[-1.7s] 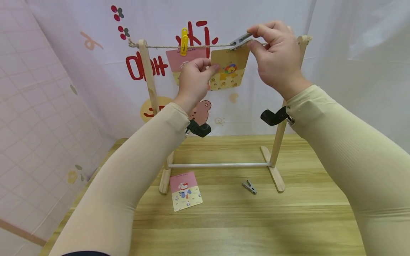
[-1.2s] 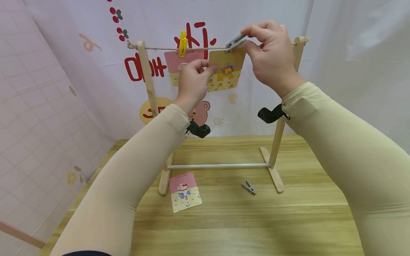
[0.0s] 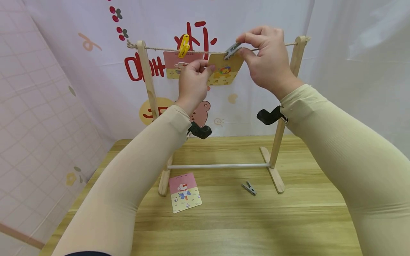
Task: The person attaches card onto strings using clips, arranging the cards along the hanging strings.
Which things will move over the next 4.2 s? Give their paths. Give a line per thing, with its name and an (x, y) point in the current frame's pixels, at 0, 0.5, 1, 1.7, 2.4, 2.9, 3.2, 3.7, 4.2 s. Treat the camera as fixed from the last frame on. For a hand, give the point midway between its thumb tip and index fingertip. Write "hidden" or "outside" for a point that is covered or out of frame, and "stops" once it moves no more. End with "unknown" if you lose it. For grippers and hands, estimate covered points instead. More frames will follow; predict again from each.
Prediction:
left hand: (215, 65) (215, 65) (215, 66) (215, 67) (216, 67) (216, 67) (216, 67) (209, 76) (204, 98)
right hand: (237, 46) (236, 51) (235, 52) (235, 53) (234, 47) (235, 41) (238, 41) (244, 50) (245, 86)

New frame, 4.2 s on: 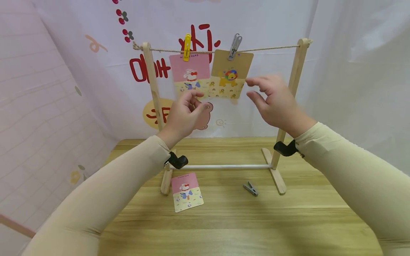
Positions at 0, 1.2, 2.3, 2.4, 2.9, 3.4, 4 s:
left hand: (207, 100) (195, 176) (190, 196) (190, 195) (192, 194) (186, 192) (190, 189)
right hand: (248, 88) (249, 184) (250, 192) (250, 192) (250, 192) (247, 191) (246, 191)

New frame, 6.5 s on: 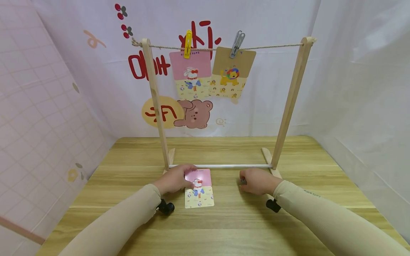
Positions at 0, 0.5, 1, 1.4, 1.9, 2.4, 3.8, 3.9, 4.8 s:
pink and yellow rabbit card: (199, 188) (201, 183) (202, 176) (204, 171) (205, 170) (205, 167) (211, 152) (212, 150) (224, 139)
gray clothespin: (243, 181) (243, 181) (244, 180) (244, 176) (244, 168) (242, 160) (245, 142) (245, 141) (252, 128)
left hand: (197, 179) (195, 172) (197, 164) (199, 165) (201, 165) (201, 163) (207, 148) (208, 146) (219, 136)
right hand: (244, 188) (243, 187) (244, 186) (243, 181) (242, 172) (241, 164) (246, 145) (247, 144) (257, 130)

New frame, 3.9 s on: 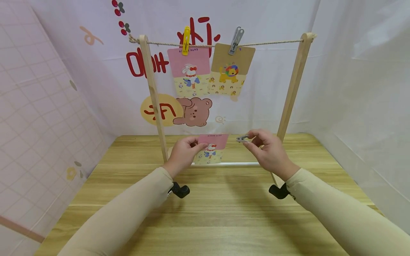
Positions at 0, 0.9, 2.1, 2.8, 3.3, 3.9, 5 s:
pink and yellow rabbit card: (211, 149) (223, 137) (241, 116) (250, 104) (257, 94) (263, 84) (270, 72)
gray clothespin: (245, 139) (251, 126) (271, 100) (279, 87) (284, 74) (288, 60) (289, 41)
left hand: (207, 145) (219, 135) (235, 111) (242, 101) (252, 89) (257, 77) (264, 65)
right hand: (246, 142) (256, 128) (277, 102) (286, 88) (291, 74) (294, 59) (293, 41)

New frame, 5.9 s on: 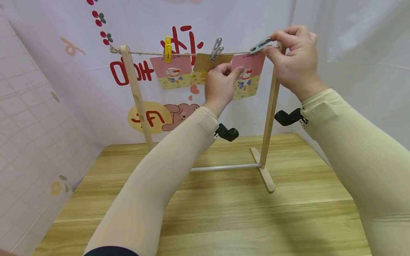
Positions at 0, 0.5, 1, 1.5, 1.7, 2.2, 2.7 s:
right hand: (267, 42) (263, 47) stops

